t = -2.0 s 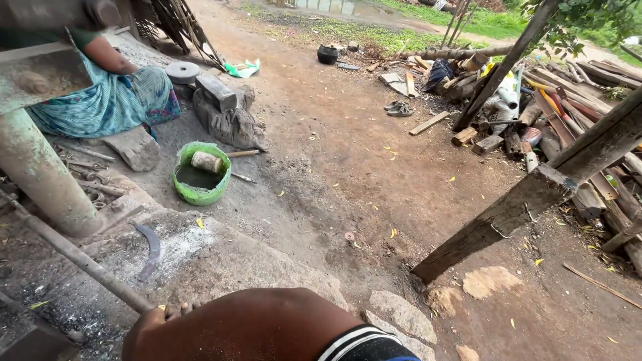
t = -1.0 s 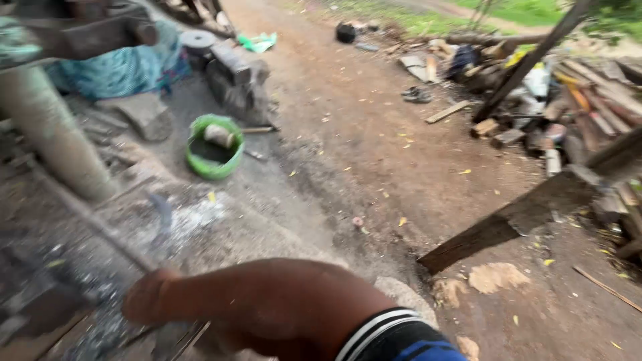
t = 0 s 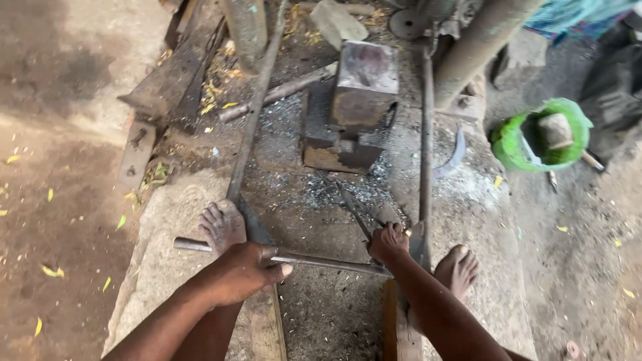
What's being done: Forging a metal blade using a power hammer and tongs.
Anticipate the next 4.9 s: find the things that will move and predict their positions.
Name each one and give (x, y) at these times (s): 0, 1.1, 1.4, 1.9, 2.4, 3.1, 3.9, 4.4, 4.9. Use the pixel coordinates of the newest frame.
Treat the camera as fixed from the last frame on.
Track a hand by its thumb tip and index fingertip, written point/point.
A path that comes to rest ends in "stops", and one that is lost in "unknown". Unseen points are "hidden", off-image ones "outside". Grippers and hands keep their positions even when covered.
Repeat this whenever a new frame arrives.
long metal tongs: (359, 217) (346, 277) (351, 299) (370, 322) (359, 297) (479, 275) (550, 206) (535, 207) (515, 228)
curved sickle blade: hidden hidden hidden hidden outside outside outside (518, 173) (540, 185)
left hand: (293, 272)/(288, 259) (292, 205)/(282, 193) (270, 221)/(257, 223) (286, 227)/(273, 225) (288, 227)/(274, 225) (244, 235)/(243, 220) unknown
right hand: (367, 244)/(377, 237) (439, 228)/(451, 226) (439, 237)/(453, 228) (454, 283)/(456, 248) (426, 284)/(415, 249) (427, 280)/(430, 247) (514, 228)/(512, 203) (507, 221)/(493, 201) (472, 235)/(472, 227)

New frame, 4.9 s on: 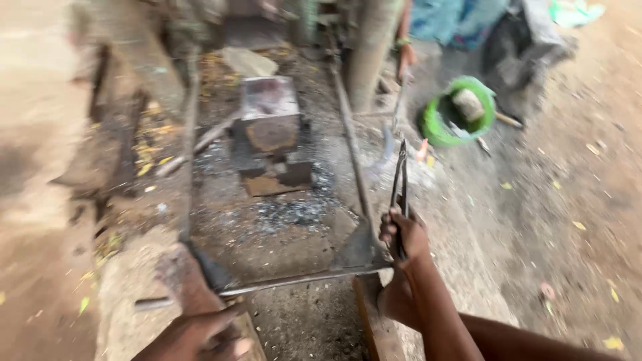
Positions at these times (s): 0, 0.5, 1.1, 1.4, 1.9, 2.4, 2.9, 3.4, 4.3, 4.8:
long metal tongs: (400, 191) (293, 164) (303, 162) (301, 156) (314, 166) (315, 156) (315, 155) (316, 154) (328, 164) (343, 176)
curved sickle blade: (423, 150) (264, 84) (259, 90) (249, 78) (265, 94) (271, 89) (281, 92) (291, 101) (280, 96) (298, 120)
right hand: (392, 210)/(391, 204) (323, 204)/(312, 177) (328, 192)/(336, 191) (295, 192)/(289, 198) (315, 199)/(313, 203) (313, 201)/(309, 206) (311, 198)/(311, 204) (315, 196)/(312, 200) (331, 205)/(327, 215) (350, 217)/(350, 225)

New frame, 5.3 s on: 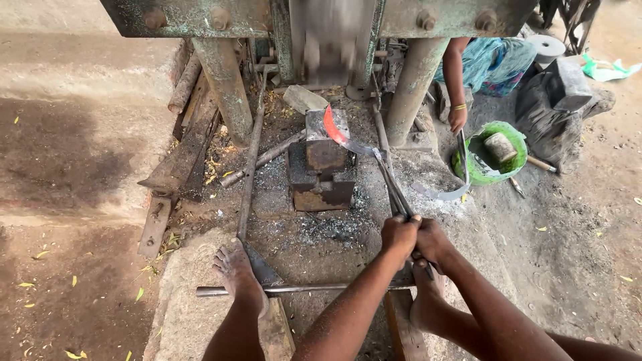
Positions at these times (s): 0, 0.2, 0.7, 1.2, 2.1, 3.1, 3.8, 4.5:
long metal tongs: (396, 196) (392, 194) (379, 189) (374, 186) (367, 185) (371, 185) (383, 194) (380, 192)
curved sickle blade: (339, 138) (336, 139) (326, 136) (322, 134) (323, 141) (317, 138) (319, 144) (328, 141)
left hand: (417, 218)/(419, 224) (416, 216)/(415, 224) (402, 209)/(404, 216) (391, 206)/(394, 212) (384, 204)/(386, 213) (393, 205)/(396, 214) (407, 212)/(411, 223) (399, 215)/(399, 226)
right hand: (406, 232)/(406, 242) (403, 233)/(405, 241) (390, 223)/(392, 233) (380, 221)/(381, 228) (373, 219)/(375, 231) (381, 222)/(385, 231) (396, 229)/(400, 240) (385, 229)/(385, 239)

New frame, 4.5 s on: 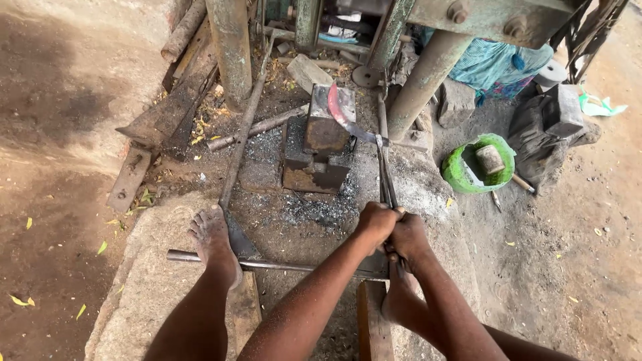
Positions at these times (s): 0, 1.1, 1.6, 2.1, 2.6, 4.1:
long metal tongs: (386, 183) (355, 159) (373, 167) (390, 179) (409, 190) (366, 169)
curved sickle blade: (341, 119) (331, 97) (358, 119) (358, 117) (361, 126) (324, 107)
left hand: (401, 210)/(398, 221) (358, 182)/(351, 191) (375, 191)/(371, 202) (399, 202)/(396, 214) (428, 214)/(426, 224) (381, 193)/(380, 206)
right hand: (385, 222)/(384, 232) (340, 192)/(338, 203) (360, 202)/(357, 210) (382, 214)/(383, 225) (411, 229)/(415, 240) (364, 209)/(367, 220)

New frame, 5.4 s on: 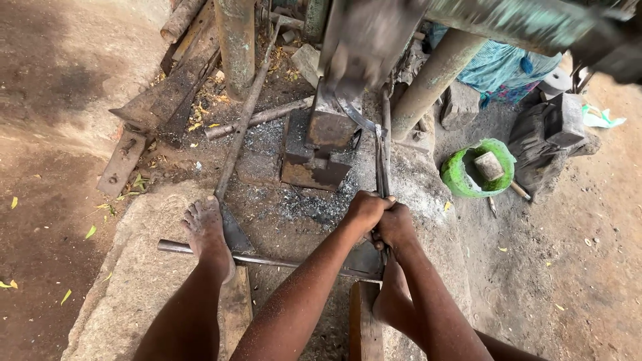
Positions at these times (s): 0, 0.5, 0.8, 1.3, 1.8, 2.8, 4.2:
long metal tongs: (381, 172) (371, 167) (371, 169) (375, 174) (386, 182) (378, 168) (437, 144)
curved sickle blade: (351, 111) (339, 104) (334, 104) (335, 108) (352, 123) (350, 102) (380, 121)
left hand: (392, 199)/(387, 212) (380, 192)/(376, 203) (382, 195)/(378, 208) (392, 198)/(388, 210) (402, 210)/(400, 221) (357, 183)/(355, 196) (455, 154)/(467, 158)
right hand: (374, 213)/(373, 223) (362, 205)/(362, 214) (365, 209)/(365, 219) (373, 215)/(375, 225) (383, 226)/(383, 234) (373, 197)/(370, 205) (484, 199)/(491, 197)

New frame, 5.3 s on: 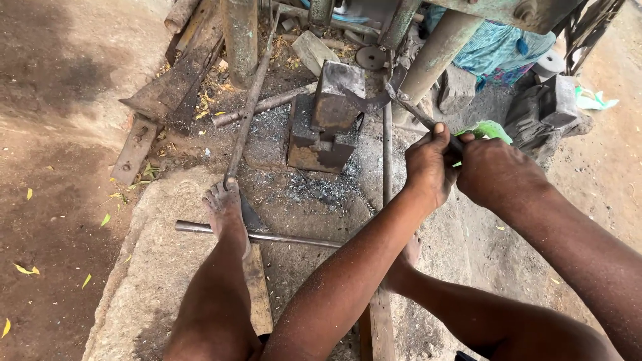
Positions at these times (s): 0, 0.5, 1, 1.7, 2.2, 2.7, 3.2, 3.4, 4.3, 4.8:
long metal tongs: (423, 118) (425, 114) (397, 176) (395, 172) (425, 162) (426, 122) (425, 118) (423, 119) (400, 181) (392, 171)
curved sickle blade: (367, 102) (371, 100) (361, 119) (359, 118) (375, 126) (371, 106) (372, 103) (373, 104) (367, 128) (364, 117)
left hand: (440, 123)/(457, 128) (443, 122)/(457, 126) (417, 189)/(405, 201) (413, 188)/(404, 202) (443, 180)/(448, 184) (448, 130)/(463, 138) (440, 128)/(461, 136) (438, 127)/(462, 136) (422, 196)/(413, 211) (402, 189)/(389, 193)
right hand: (471, 165)/(477, 162) (469, 164)/(472, 159) (400, 226)/(399, 235) (395, 223)/(397, 234) (445, 215)/(448, 225) (474, 172)/(482, 176) (467, 171)/(480, 168) (464, 173)/(482, 167) (404, 231)/(402, 241) (384, 220)/(384, 231)

